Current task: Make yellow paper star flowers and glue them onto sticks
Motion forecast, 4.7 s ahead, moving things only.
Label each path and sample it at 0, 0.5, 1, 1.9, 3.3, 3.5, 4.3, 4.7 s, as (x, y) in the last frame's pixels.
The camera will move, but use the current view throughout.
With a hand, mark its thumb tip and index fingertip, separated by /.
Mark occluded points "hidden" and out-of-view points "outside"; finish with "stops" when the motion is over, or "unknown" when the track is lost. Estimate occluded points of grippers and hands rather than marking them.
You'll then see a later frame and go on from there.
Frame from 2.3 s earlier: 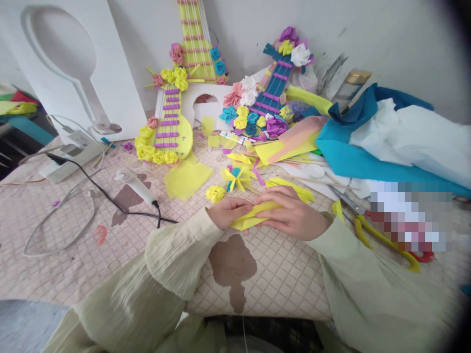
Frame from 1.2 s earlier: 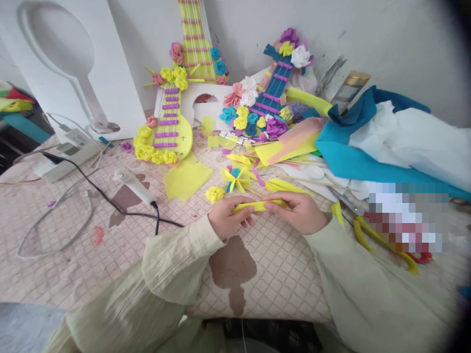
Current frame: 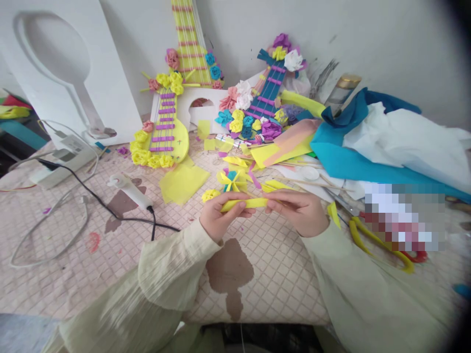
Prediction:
stack of folded yellow paper petals: (250, 204) (254, 211) (258, 218) (258, 221) (251, 207) (251, 206) (254, 200) (255, 196)
folded yellow paper petal: (272, 187) (272, 187) (277, 193) (272, 191) (263, 202) (262, 201) hidden hidden
left hand: (247, 204)/(248, 199) (247, 211)/(251, 209) (250, 217)/(257, 218) (251, 219)/(258, 219) (248, 203)/(246, 203) (250, 206)/(246, 202) (247, 204)/(245, 198) (247, 206)/(244, 197)
right hand: (268, 204)/(261, 196) (270, 211)/(266, 209) (283, 194)/(279, 191) (280, 196)/(275, 193) (264, 204)/(259, 209) (265, 205)/(256, 206) (270, 199)/(272, 186) (269, 200)/(277, 179)

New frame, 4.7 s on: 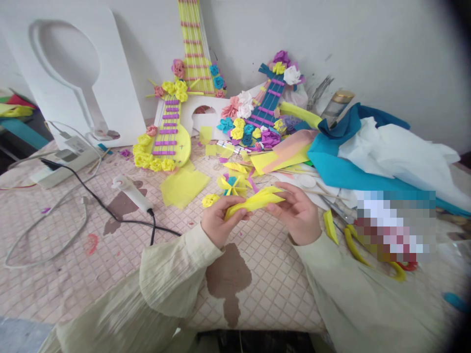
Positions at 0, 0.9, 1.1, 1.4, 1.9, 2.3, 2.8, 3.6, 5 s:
stack of folded yellow paper petals: (255, 202) (256, 209) (255, 210) (256, 212) (255, 209) (252, 209) (251, 200) (251, 207) (254, 209)
left hand: (247, 211)/(244, 203) (250, 216)/(252, 209) (251, 215)/(250, 209) (250, 214)/(248, 209) (246, 214)/(248, 208) (244, 214)/(248, 207) (239, 208)/(240, 200) (245, 212)/(249, 205) (248, 214)/(247, 212)
right hand: (268, 206)/(276, 186) (266, 206)/(268, 202) (266, 208)/(266, 204) (264, 219)/(259, 206) (269, 214)/(266, 206) (269, 212)/(268, 210) (273, 208)/(275, 197) (275, 205)/(277, 202) (302, 195)/(305, 190)

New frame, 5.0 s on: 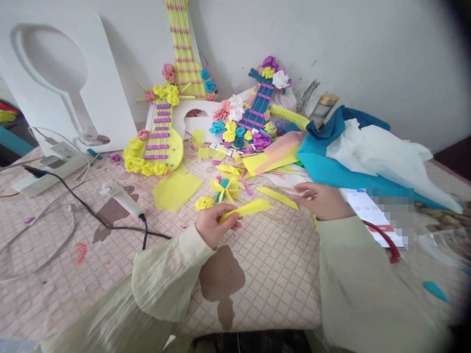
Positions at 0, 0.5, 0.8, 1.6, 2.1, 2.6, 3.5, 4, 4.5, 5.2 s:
stack of folded yellow paper petals: (246, 210) (246, 208) (246, 209) (238, 202) (239, 203) (243, 212) (250, 214) stops
folded yellow paper petal: (278, 197) (274, 195) (273, 194) (267, 201) (268, 202) (244, 231) hidden hidden hidden hidden
left hand: (240, 215)/(240, 214) (240, 216)/(239, 213) (241, 215)/(240, 214) (234, 208)/(233, 206) (235, 209)/(234, 207) (239, 217)/(241, 215) (244, 220)/(245, 210) (242, 215)/(244, 205) (241, 219)/(247, 207) (240, 218)/(247, 208)
right hand: (292, 195)/(296, 190) (283, 197)/(281, 197) (284, 197)/(281, 195) (283, 201)/(282, 202) (281, 209)/(278, 207) (259, 224)/(255, 225) (258, 221)/(251, 205) (260, 213)/(253, 202) (262, 210)/(256, 203) (261, 212)/(255, 206)

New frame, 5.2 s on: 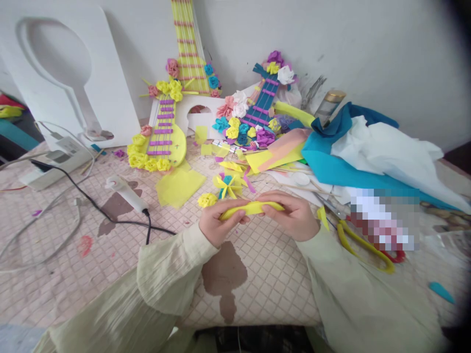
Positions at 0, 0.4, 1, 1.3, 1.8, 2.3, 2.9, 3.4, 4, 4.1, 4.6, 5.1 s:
stack of folded yellow paper petals: (252, 208) (253, 209) (254, 207) (253, 207) (251, 206) (249, 207) (251, 211) (253, 209) (260, 219) (260, 218) (284, 279) (280, 260)
white thread spool: (301, 178) (301, 178) (301, 178) (301, 178) (301, 178) (301, 178) (301, 178) (301, 180) (250, 199) (249, 201) (257, 217) (255, 218)
left hand: (243, 214)/(250, 204) (243, 215)/(250, 206) (247, 215)/(245, 197) (247, 216)/(246, 204) (243, 213)/(246, 203) (244, 216)/(247, 202) (243, 213)/(241, 213) (243, 213)/(241, 212) (244, 221)/(244, 220) (243, 223)/(243, 221) (258, 262)/(259, 259) (250, 252)/(257, 246)
right hand: (264, 209)/(259, 202) (263, 210)/(258, 201) (264, 209)/(260, 200) (264, 209)/(258, 201) (264, 211)/(256, 201) (265, 210)/(255, 202) (262, 213)/(256, 201) (294, 182)/(298, 182) (268, 193)/(252, 193) (265, 196)/(249, 195) (271, 213)/(265, 218) (280, 197)/(273, 192)

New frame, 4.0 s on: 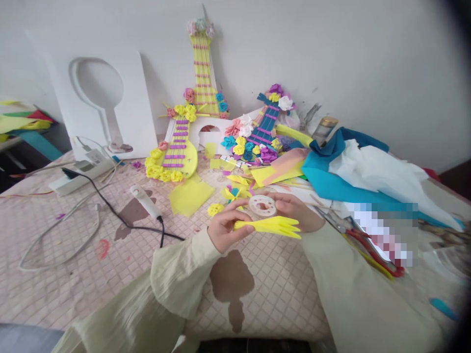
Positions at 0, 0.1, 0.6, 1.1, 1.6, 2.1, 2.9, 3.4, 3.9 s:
stack of folded yellow paper petals: (268, 227) (268, 225) (291, 279) (286, 263) (283, 257) (284, 260) (283, 263) (283, 261) (281, 254)
white thread spool: (262, 206) (262, 207) (268, 222) (265, 223) (268, 219) (270, 223) stops
left hand: (253, 228)/(253, 227) (252, 229)/(252, 228) (268, 264)/(268, 262) (260, 256)/(266, 250) (260, 252)/(262, 249) (259, 253)/(259, 251) (255, 257)/(260, 251) (259, 255)/(265, 248) (257, 249)/(260, 244)
right hand: (274, 204)/(260, 203) (272, 205)/(257, 205) (277, 221)/(272, 225) (285, 207)/(279, 203) (282, 221)/(274, 221) (281, 231)/(279, 228) (281, 227)/(280, 227) (283, 229)/(283, 231) (287, 222)/(287, 225)

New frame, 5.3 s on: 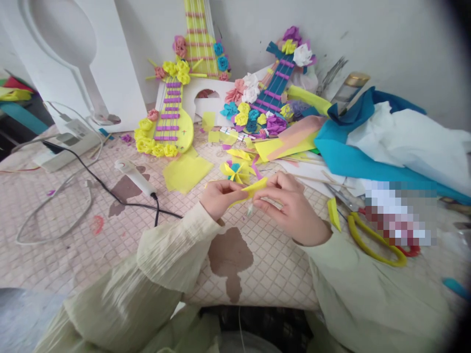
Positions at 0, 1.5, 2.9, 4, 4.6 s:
stack of folded yellow paper petals: (249, 191) (247, 197) (257, 190) (257, 201) (252, 187)
white thread spool: (250, 208) (257, 208) (258, 207) (264, 214) (265, 195)
left hand: (250, 194)/(245, 195) (253, 198)/(251, 196) (251, 193)/(246, 191) (258, 203)/(253, 207) (250, 189)/(247, 194)
right hand: (256, 201)/(255, 204) (258, 196)/(256, 198) (259, 195)/(256, 194) (257, 205)/(254, 200) (260, 196)/(251, 196)

